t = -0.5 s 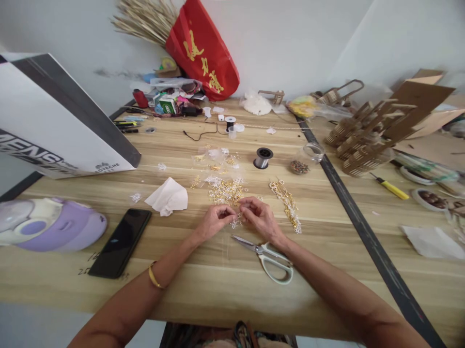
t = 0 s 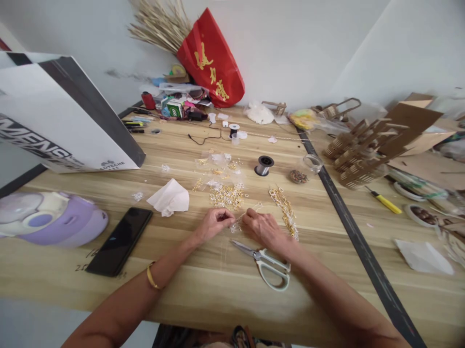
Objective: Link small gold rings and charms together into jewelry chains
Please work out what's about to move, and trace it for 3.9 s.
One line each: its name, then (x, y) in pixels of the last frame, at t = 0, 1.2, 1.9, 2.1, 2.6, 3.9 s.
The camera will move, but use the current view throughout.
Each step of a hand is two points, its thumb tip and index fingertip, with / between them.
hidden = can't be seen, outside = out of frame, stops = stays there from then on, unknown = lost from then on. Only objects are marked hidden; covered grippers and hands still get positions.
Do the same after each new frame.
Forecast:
right hand: (247, 223)/(247, 226) (254, 218)/(251, 219) (248, 217)/(247, 220) (254, 210)/(252, 213) (257, 207)/(255, 209) (237, 223)/(234, 227)

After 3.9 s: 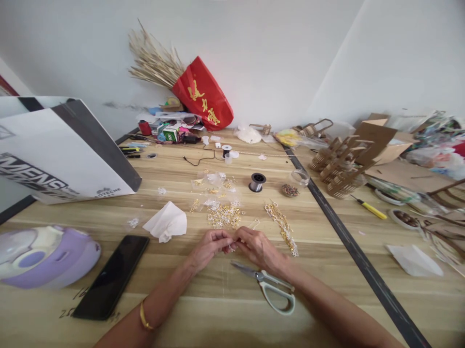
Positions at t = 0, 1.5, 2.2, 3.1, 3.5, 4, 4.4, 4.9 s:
left hand: (233, 241)/(233, 245) (232, 239)/(232, 244) (235, 234)/(231, 233) (239, 239)/(236, 240) (237, 239)/(234, 242) stops
right hand: (237, 243)/(234, 247) (237, 243)/(234, 247) (240, 242)/(234, 245) (238, 236)/(243, 238) (235, 239)/(238, 238) (233, 240)/(233, 239) (234, 237)/(236, 242) (236, 236)/(237, 241)

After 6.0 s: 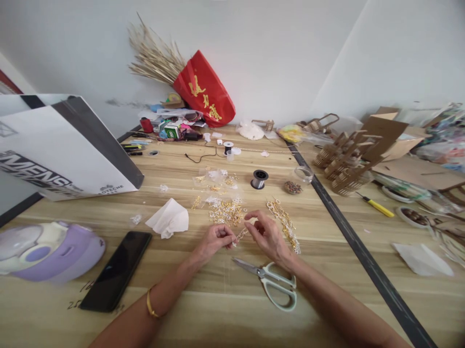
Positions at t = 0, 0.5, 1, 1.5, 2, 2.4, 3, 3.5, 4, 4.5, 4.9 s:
short gold chain with charm: (241, 234) (234, 241) stops
right hand: (248, 225)/(246, 221) (238, 238)/(235, 241) (240, 235)/(235, 227) (240, 234)/(237, 238) (239, 234)/(237, 238) (243, 235)/(238, 235) (244, 235)/(244, 241) (243, 239)/(238, 241) (239, 238)/(239, 241) (243, 232)/(242, 235) (239, 236)/(236, 238)

